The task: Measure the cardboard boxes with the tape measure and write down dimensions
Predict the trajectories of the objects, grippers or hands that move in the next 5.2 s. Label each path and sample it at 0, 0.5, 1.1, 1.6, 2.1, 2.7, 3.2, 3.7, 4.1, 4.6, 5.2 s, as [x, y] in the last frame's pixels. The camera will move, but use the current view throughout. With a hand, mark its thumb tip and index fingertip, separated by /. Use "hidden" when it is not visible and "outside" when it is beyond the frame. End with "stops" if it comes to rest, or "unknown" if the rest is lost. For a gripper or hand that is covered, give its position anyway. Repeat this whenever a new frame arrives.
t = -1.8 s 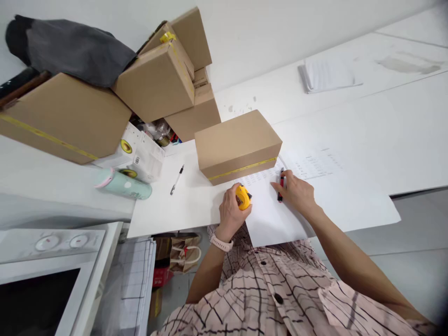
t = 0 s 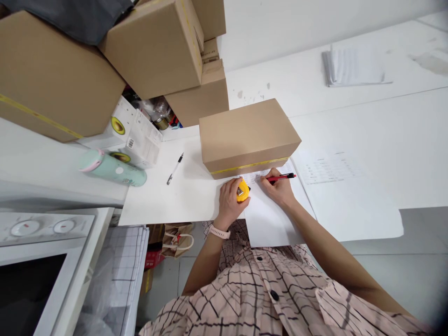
yellow tape measure: [242, 191] [242, 191] [242, 191] [242, 191] [242, 191] [242, 191] [243, 192] [258, 212] [234, 199] [176, 142] [177, 140]
red and black pen: [281, 177] [281, 177] [282, 176] [282, 176] [283, 176] [284, 175] [292, 192] stops
left hand: [246, 197]/[243, 178] [246, 197]/[242, 178] [246, 197]/[242, 178] [246, 197]/[243, 178] [246, 197]/[243, 178] [246, 197]/[243, 179] [246, 197]/[242, 179] [266, 225]/[251, 190] [238, 211]/[229, 178] [171, 135]/[168, 135] [174, 135]/[174, 136]
right hand: [260, 178]/[268, 182] [261, 178]/[269, 183] [262, 177]/[270, 182] [263, 177]/[270, 182] [264, 177]/[270, 182] [266, 178]/[272, 181] [282, 183]/[281, 177] [274, 189]/[260, 199] [290, 178]/[292, 183] [282, 109]/[293, 117] [275, 116]/[279, 126]

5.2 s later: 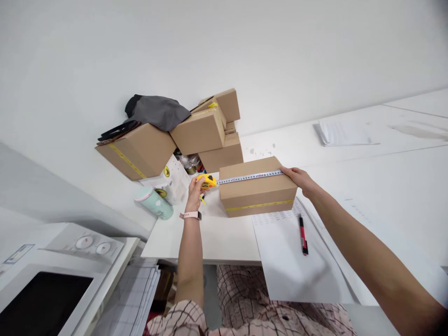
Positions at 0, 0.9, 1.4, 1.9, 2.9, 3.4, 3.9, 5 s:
yellow tape measure: [206, 181] [210, 185] [264, 225] [272, 210] [221, 224] [220, 196] [271, 227] [286, 234]
long cardboard box with yellow tape: [257, 187] [257, 187] [257, 187] [257, 187] [257, 187] [265, 181] [264, 178] [261, 179]
left hand: [206, 177]/[204, 178] [209, 182]/[206, 179] [261, 217]/[273, 215] [270, 197]/[277, 202] [228, 221]/[219, 213] [227, 194]/[220, 185] [283, 232]/[274, 215] [302, 238]/[287, 227]
right hand: [279, 168]/[284, 175] [285, 162]/[290, 169] [251, 160]/[253, 165] [257, 160]/[252, 160] [303, 172]/[296, 173] [284, 158]/[287, 157] [282, 157]/[274, 155] [279, 161]/[262, 157]

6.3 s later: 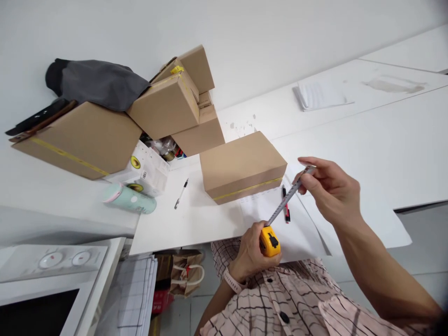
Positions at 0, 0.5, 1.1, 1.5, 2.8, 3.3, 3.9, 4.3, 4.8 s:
yellow tape measure: [270, 242] [268, 230] [222, 164] stops
red and black pen: [286, 204] [286, 204] [291, 203] [318, 215] [281, 197] [282, 192] stops
left hand: [280, 256]/[269, 224] [280, 245]/[253, 205] [230, 172]/[219, 152] [244, 186]/[244, 177] [266, 221]/[265, 206] stops
right hand: [303, 174]/[300, 159] [281, 211]/[279, 208] [291, 201]/[285, 196] [306, 208]/[311, 209] [263, 195]/[269, 196] [266, 192]/[272, 196] stops

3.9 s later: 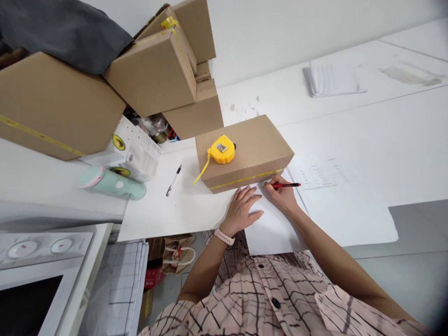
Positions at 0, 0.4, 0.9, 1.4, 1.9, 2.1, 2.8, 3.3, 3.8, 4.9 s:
yellow tape measure: [223, 149] [223, 149] [223, 149] [223, 149] [223, 149] [223, 149] [223, 149] [223, 149] [224, 150] [179, 160]
red and black pen: [283, 186] [283, 186] [284, 184] [284, 185] [284, 185] [284, 185] [293, 188] [283, 192] stops
left hand: [262, 212]/[262, 197] [262, 212]/[262, 198] [262, 212]/[262, 198] [262, 212]/[262, 197] [262, 212]/[262, 197] [262, 212]/[262, 197] [262, 212]/[261, 198] [251, 200]/[254, 196] [238, 156]/[220, 139] [174, 153]/[176, 154]
right hand: [265, 184]/[272, 188] [267, 184]/[272, 188] [267, 184]/[273, 187] [267, 185]/[273, 188] [267, 184]/[273, 188] [267, 184]/[273, 188] [274, 182]/[280, 188] [300, 191]/[287, 177] [310, 186]/[302, 177] [273, 129]/[277, 130]

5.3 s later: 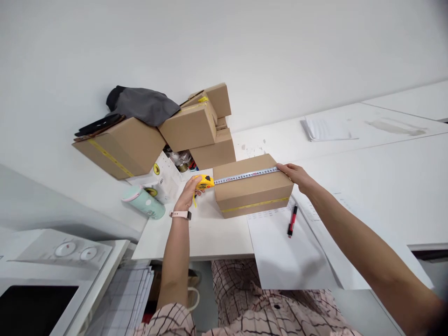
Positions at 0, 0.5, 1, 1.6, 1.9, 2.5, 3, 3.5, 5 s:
yellow tape measure: [204, 183] [203, 185] [202, 186] [226, 222] [271, 224] [275, 213] [249, 227] [216, 205] [280, 238]
left hand: [204, 176]/[205, 179] [202, 179]/[205, 182] [200, 179]/[202, 183] [236, 227]/[237, 210] [272, 219]/[277, 214] [274, 201]/[278, 204] [258, 229]/[246, 209] [223, 204]/[215, 194] [294, 247]/[276, 224]
right hand: [275, 164]/[279, 171] [272, 163]/[280, 169] [272, 163]/[279, 170] [272, 155]/[273, 161] [247, 153]/[247, 158] [249, 156]/[244, 160] [280, 140]/[272, 142] [283, 162]/[279, 156] [271, 154]/[255, 153]

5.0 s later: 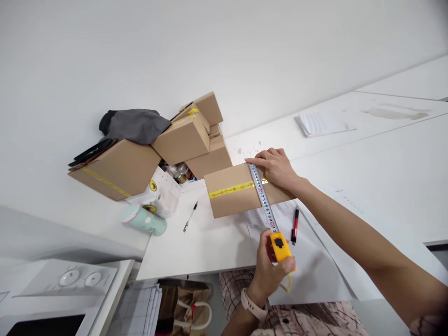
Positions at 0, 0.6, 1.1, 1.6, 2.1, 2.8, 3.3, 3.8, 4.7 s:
yellow tape measure: [281, 248] [273, 262] [274, 267] [288, 284] [263, 244] [232, 183] stops
red and black pen: [295, 226] [295, 226] [295, 226] [295, 226] [293, 226] [309, 230] [304, 224] [297, 216] [296, 216]
left hand: [293, 260]/[275, 233] [290, 283]/[266, 244] [289, 286]/[268, 249] [302, 310]/[276, 255] [277, 257]/[245, 226] [256, 212]/[258, 205] [287, 249]/[285, 226] [285, 246]/[282, 227] [285, 246]/[281, 227]
right hand: [261, 161]/[245, 161] [255, 171]/[252, 163] [263, 196]/[261, 192] [308, 207]/[306, 218] [294, 223]/[302, 230] [311, 228]/[306, 220] [287, 214]/[289, 224] [279, 213]/[291, 221] [279, 215]/[288, 221]

